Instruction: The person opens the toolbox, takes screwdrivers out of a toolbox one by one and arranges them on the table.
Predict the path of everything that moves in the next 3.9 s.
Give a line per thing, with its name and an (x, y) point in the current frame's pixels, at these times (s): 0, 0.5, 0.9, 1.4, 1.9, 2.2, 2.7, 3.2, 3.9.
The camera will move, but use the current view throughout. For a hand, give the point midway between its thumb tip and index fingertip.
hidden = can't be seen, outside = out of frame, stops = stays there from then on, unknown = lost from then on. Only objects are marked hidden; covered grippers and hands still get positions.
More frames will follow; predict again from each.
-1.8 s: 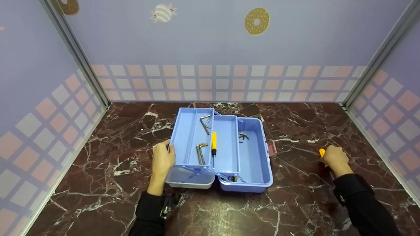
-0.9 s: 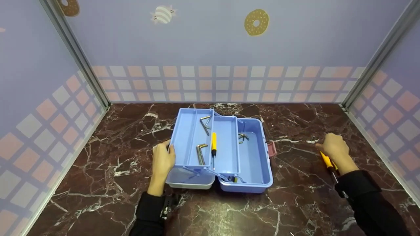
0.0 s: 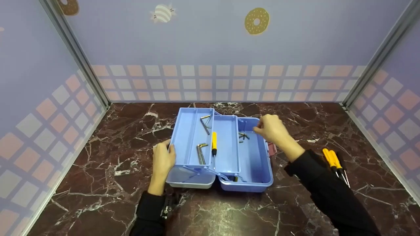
yellow-handled screwdriver: (215, 148) (215, 148) (215, 148) (215, 148) (220, 147) (223, 147) (232, 131) (269, 126) (315, 146)
right hand: (254, 127) (225, 134) (216, 139) (215, 140) (218, 140) (219, 139) (229, 128) (264, 124) (310, 142)

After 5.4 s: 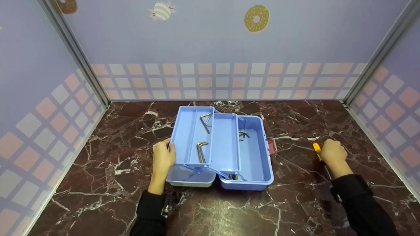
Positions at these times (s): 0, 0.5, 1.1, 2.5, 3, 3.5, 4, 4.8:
right hand: (318, 148) (286, 137) (235, 133) (214, 138) (230, 133) (263, 138) (265, 144) (267, 145)

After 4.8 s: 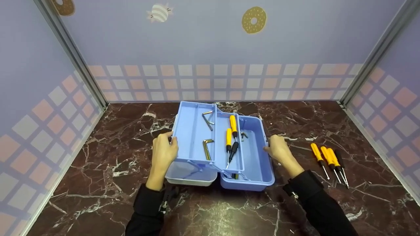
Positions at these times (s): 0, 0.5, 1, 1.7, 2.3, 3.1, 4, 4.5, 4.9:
yellow-handled screwdriver: (228, 144) (228, 144) (228, 144) (228, 144) (225, 146) (226, 135) (278, 126) (305, 143) (311, 156)
left hand: (172, 132) (169, 138) stops
right hand: (265, 146) (263, 145) (262, 142) (228, 129) (222, 131) (223, 123) (272, 115) (298, 132) (305, 144)

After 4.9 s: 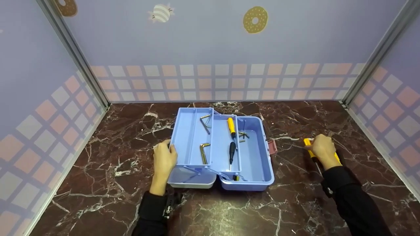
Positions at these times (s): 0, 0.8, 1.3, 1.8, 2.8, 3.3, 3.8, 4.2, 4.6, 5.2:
black-handled screwdriver: (232, 155) (232, 155) (232, 155) (232, 155) (232, 155) (231, 156) (228, 148) (240, 135) (279, 136) (302, 150)
right hand: (306, 144) (307, 148) (310, 140) (286, 127) (228, 141) (226, 144) (224, 142) (235, 128) (272, 127) (296, 142)

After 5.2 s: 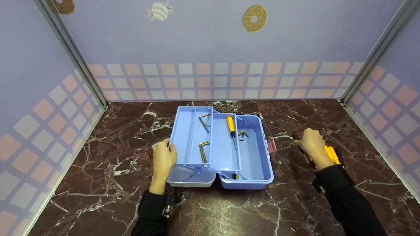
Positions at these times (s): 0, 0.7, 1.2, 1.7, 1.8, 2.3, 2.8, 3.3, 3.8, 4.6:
black-handled screwdriver: (301, 148) (305, 161) stops
yellow-handled screwdriver: (232, 131) (232, 131) (232, 131) (232, 131) (232, 131) (232, 131) (232, 131) (231, 131) (231, 126) (233, 116)
right hand: (295, 140) (300, 147) (300, 148) (297, 136) (292, 132) (249, 119) (225, 115) (225, 115) (224, 116) (229, 106)

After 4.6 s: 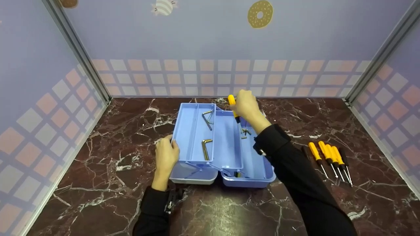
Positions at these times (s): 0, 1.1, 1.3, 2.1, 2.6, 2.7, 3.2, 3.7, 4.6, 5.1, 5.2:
yellow-handled screwdriver: (236, 114) (299, 144) (301, 150) (300, 158) stops
left hand: (171, 135) (172, 135) (172, 135) (172, 135) (171, 135) (171, 135) (171, 135) (169, 138) (168, 166) (165, 154) (167, 150)
right hand: (232, 104) (295, 132) (296, 139) (296, 144) (288, 145) (282, 147) (266, 158) stops

